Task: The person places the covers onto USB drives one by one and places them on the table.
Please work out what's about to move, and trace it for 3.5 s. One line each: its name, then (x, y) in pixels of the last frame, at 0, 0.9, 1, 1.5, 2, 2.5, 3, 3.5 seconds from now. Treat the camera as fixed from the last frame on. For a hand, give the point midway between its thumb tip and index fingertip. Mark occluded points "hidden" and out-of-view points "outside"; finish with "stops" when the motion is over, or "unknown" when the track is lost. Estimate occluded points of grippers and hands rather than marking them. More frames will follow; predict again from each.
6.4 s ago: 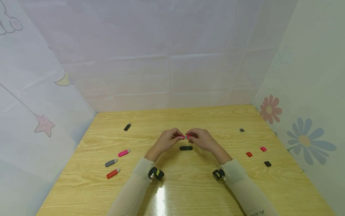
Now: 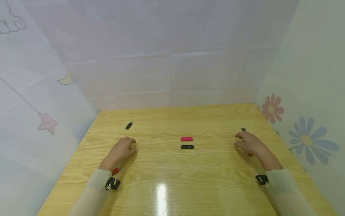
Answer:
pink USB cap: hidden hidden hidden (264, 147) (265, 147) (264, 147) (263, 147) (257, 143)
left hand: (139, 147) (132, 151) (132, 151) (129, 153) (129, 154) (130, 153) (130, 152) (134, 149)
right hand: (239, 140) (261, 145) (263, 145) (267, 147) (268, 149) (268, 149) (268, 149) (258, 145)

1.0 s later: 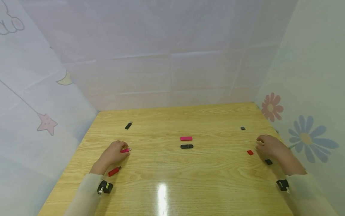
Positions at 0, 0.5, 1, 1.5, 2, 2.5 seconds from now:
pink USB cap: hidden (264, 146) (265, 146) (264, 146) (263, 146) (256, 142)
right hand: (262, 144) (266, 146) (268, 148) (267, 148) (268, 147) (258, 144)

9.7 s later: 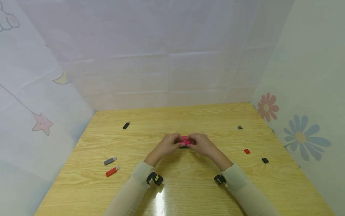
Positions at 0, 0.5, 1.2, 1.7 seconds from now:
pink USB drive: (183, 143) (184, 152) (185, 154) (185, 155)
pink USB cap: (188, 142) (190, 151) (190, 154) (191, 154)
left hand: (188, 145) (189, 154) (189, 157) (188, 157)
right hand: (189, 145) (192, 154) (194, 157) (194, 156)

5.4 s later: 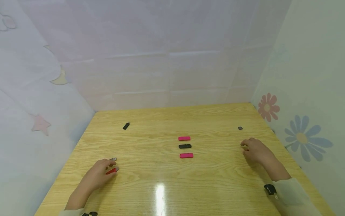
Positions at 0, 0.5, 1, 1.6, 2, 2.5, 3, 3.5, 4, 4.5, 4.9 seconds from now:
red USB drive: (112, 171) (112, 171) (113, 171) (114, 169) (119, 165) (132, 158) (141, 154) (156, 152) (163, 151) (174, 150) (177, 150)
red USB cap: hidden hidden hidden (246, 151) (241, 149) (228, 145) (221, 146) (209, 147) (204, 147) (196, 148) (194, 148)
left hand: (120, 171) (118, 172) (118, 174) (119, 172) (125, 167) (137, 160) (147, 156) (163, 154) (170, 153) (180, 153) (184, 152)
right hand: (247, 150) (248, 151) (248, 151) (251, 152) (243, 152) (229, 148) (224, 149) (213, 148) (207, 148) (199, 150) (196, 150)

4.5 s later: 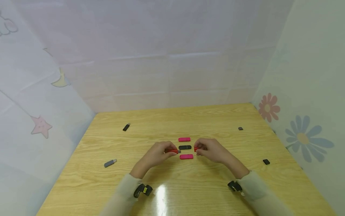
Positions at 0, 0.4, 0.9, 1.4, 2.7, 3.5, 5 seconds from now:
red USB drive: (174, 151) (177, 151) (179, 150) (180, 151) (181, 151) (181, 150) (186, 166)
red USB cap: (196, 149) (194, 149) (191, 150) (190, 150) (187, 151) (186, 150) (192, 165)
left hand: (180, 154) (184, 153) (186, 153) (187, 153) (188, 154) (188, 154) (191, 169)
right hand: (199, 151) (196, 151) (194, 152) (192, 152) (190, 153) (189, 153) (196, 168)

